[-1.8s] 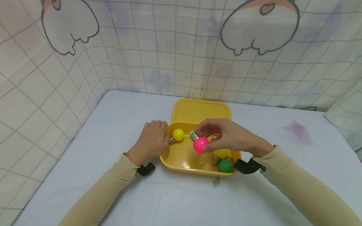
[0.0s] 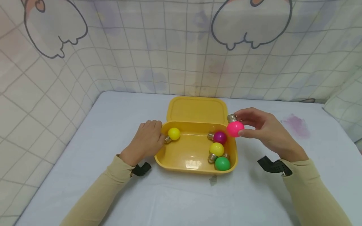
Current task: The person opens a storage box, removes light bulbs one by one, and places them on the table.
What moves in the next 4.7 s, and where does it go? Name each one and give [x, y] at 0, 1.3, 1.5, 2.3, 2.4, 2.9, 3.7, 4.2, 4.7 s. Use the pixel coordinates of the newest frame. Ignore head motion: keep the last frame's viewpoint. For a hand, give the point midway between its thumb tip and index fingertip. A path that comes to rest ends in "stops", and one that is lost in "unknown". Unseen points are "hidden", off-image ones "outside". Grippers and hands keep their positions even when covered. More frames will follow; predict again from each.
pink light bulb: [235, 127] [247, 124] [246, 126] [247, 131] stops
right hand: [232, 123] [245, 120] [243, 123] [244, 127] [244, 128] [244, 128] [246, 128] [247, 128] [251, 127]

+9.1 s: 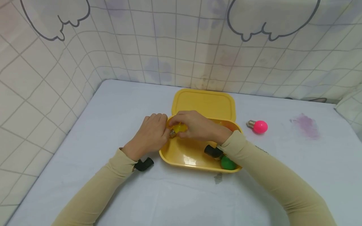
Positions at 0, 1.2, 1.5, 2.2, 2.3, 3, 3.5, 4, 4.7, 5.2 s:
yellow light bulb: [179, 129] [179, 133] [178, 134] [179, 137] [180, 138] [184, 141] [188, 147] [190, 153] [193, 156] [199, 150]
right hand: [173, 130] [174, 132] [173, 134] [175, 138] [175, 138] [180, 142] [183, 146] [185, 151] [188, 154] [195, 147]

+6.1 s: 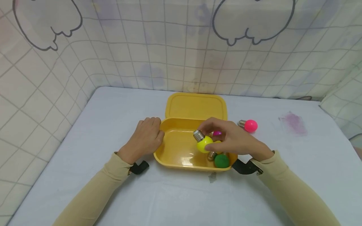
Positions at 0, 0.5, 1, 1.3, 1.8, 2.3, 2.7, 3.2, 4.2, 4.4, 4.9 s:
yellow light bulb: [204, 143] [215, 141] [224, 139] [226, 138] [238, 131] [248, 124] [252, 124] [265, 127] [269, 127] [268, 128] [266, 130]
right hand: [201, 139] [211, 137] [219, 135] [220, 133] [232, 127] [244, 119] [248, 120] [260, 121] [263, 123] [263, 124] [261, 126]

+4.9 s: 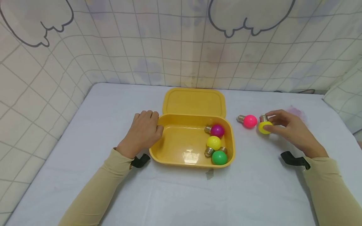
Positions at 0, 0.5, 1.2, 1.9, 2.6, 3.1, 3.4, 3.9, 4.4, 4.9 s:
right hand: [260, 121] [257, 122] [259, 123] [263, 122] [254, 121] [237, 129] [228, 133] [211, 140] [205, 142] [205, 144]

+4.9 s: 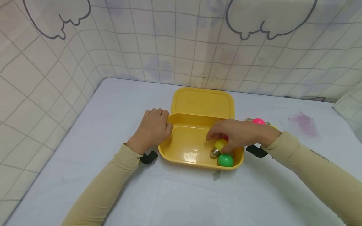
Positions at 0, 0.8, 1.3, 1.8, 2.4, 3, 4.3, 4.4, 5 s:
yellow light bulb: [219, 146] [218, 147] [218, 147] [219, 147] [222, 145] [229, 144] [253, 133] [255, 133] [273, 126]
right hand: [213, 145] [214, 149] [214, 148] [214, 148] [217, 146] [224, 144] [251, 132] [253, 131] [270, 122]

